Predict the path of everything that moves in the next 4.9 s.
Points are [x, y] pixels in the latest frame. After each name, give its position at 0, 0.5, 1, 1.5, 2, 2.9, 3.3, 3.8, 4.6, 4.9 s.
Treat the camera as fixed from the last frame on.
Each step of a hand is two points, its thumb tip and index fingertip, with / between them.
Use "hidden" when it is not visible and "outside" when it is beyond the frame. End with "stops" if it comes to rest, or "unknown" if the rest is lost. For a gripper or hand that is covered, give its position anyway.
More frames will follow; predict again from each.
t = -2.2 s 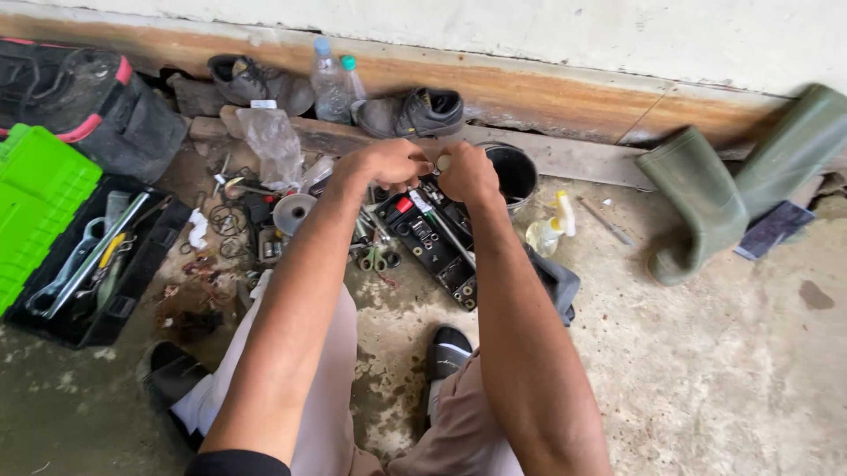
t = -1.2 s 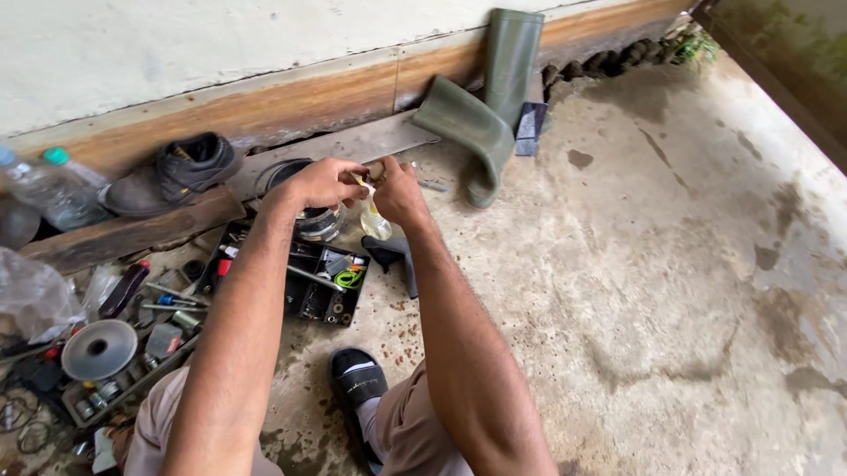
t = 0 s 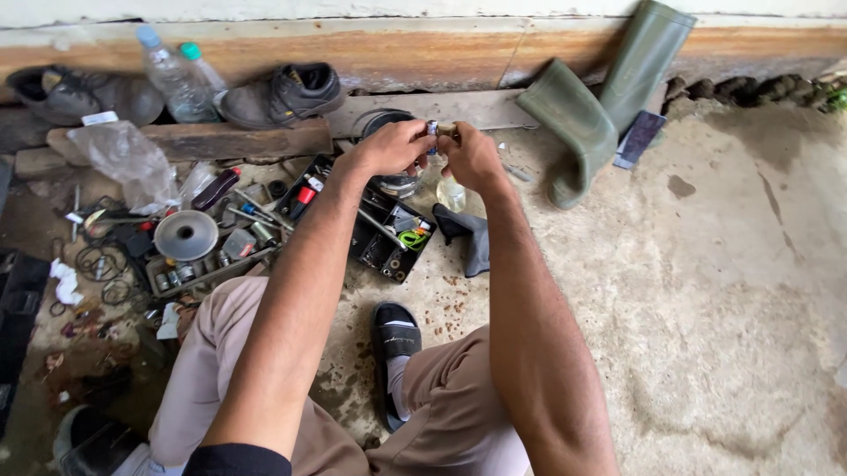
small metal part with blue and white fitting: [439, 132] [407, 132] [363, 128] [392, 117] [405, 109] [437, 107] [421, 105] [355, 106] [201, 143] [144, 162]
left hand: [437, 140]/[431, 151] [398, 138]/[401, 141] [359, 136]/[362, 145] [388, 115]/[385, 134] [406, 122]/[393, 133] [433, 127]/[419, 124] [422, 125]/[404, 121] [354, 122]/[337, 113] [188, 164]/[174, 137] [132, 183]/[117, 182]
right hand: [435, 142]/[439, 148] [407, 143]/[410, 131] [370, 139]/[370, 129] [395, 122]/[400, 120] [408, 113]/[409, 123] [446, 104]/[441, 110] [424, 99]/[427, 107] [352, 108]/[365, 108] [201, 142]/[215, 137] [144, 162]/[157, 148]

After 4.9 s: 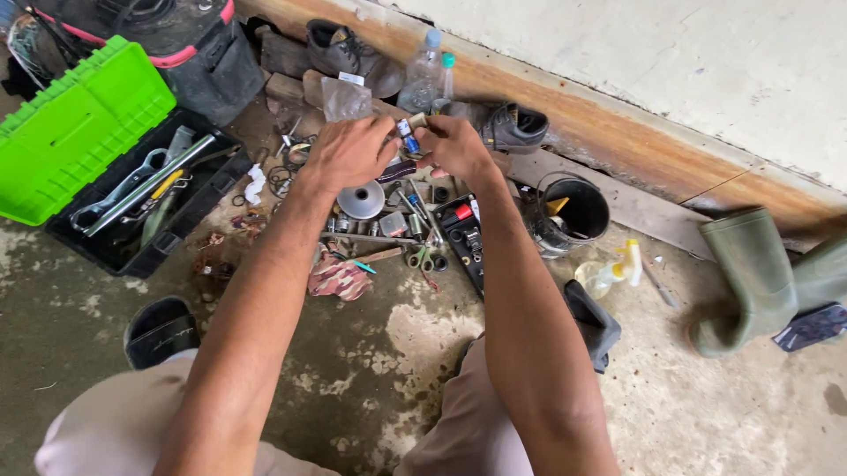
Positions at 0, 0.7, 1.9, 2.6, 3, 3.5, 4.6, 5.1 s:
small metal part with blue and white fitting: [412, 131] [301, 171] [284, 228] [239, 237] [199, 248] [191, 250] [173, 249] [200, 231]
left hand: [398, 143]/[383, 136] [308, 197]/[295, 190] [286, 248]/[267, 239] [250, 257]/[214, 216] [214, 269]/[174, 231] [204, 272]/[165, 232] [185, 273]/[170, 276] [219, 258]/[193, 256]
right hand: [415, 132]/[420, 124] [298, 172]/[316, 164] [294, 247]/[279, 207] [258, 252]/[237, 217] [203, 264]/[198, 228] [193, 256]/[194, 231] [178, 254]/[171, 232] [204, 234]/[192, 203]

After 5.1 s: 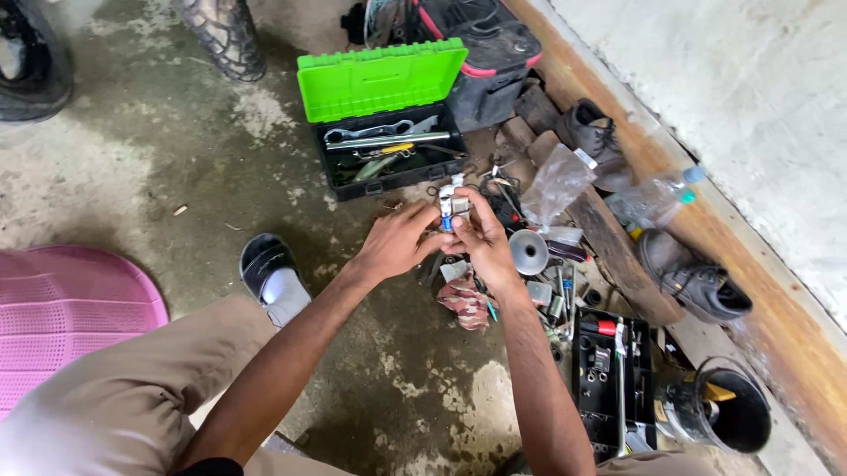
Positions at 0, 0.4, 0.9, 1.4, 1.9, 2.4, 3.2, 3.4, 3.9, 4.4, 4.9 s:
small metal part with blue and white fitting: [453, 212] [456, 215] [496, 220] [546, 247] [584, 261] [608, 275] [589, 259] [569, 250] [535, 221] [506, 215] [517, 218]
left hand: [452, 239]/[434, 225] [436, 232]/[444, 224] [491, 246]/[507, 201] [534, 259]/[553, 229] [572, 279]/[595, 243] [589, 292]/[619, 257] [585, 264]/[578, 253] [574, 241]/[565, 245] [524, 213]/[526, 230] [509, 219]/[503, 208] [514, 232]/[510, 203]
right hand: [456, 216]/[458, 188] [459, 225]/[459, 190] [500, 226]/[504, 195] [543, 255]/[558, 224] [580, 271]/[586, 247] [613, 274]/[596, 272] [580, 270]/[588, 253] [565, 256]/[569, 239] [532, 230]/[541, 209] [511, 211]/[506, 198] [521, 218]/[515, 210]

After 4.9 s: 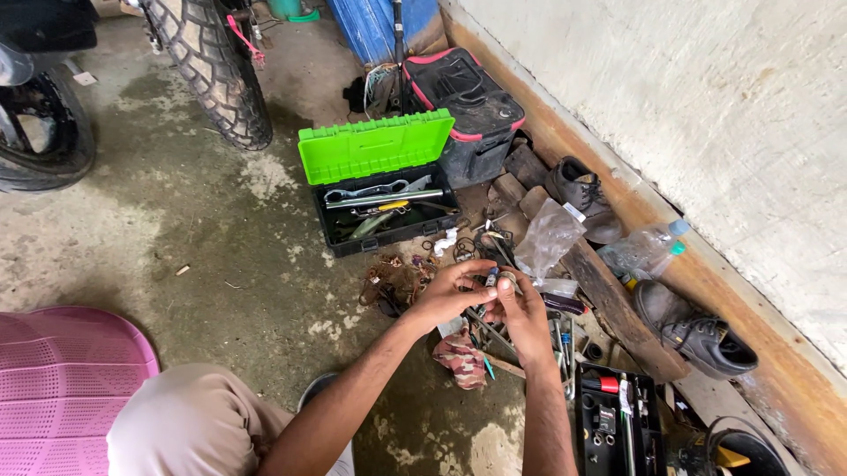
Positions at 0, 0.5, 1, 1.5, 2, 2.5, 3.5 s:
small metal part with blue and white fitting: [500, 279] [514, 290] [546, 306] [594, 344] [627, 383] [632, 390] [604, 382]
left hand: [497, 293]/[494, 264] [517, 308]/[511, 278] [542, 332]/[550, 291] [581, 364]/[606, 329] [608, 387]/[625, 369] [616, 389]/[627, 378] [605, 397]/[593, 375]
right hand: [503, 279]/[499, 270] [524, 287]/[514, 279] [546, 313]/[547, 297] [584, 355]/[603, 328] [612, 392]/[633, 371] [624, 402]/[641, 380] [593, 392]/[604, 379]

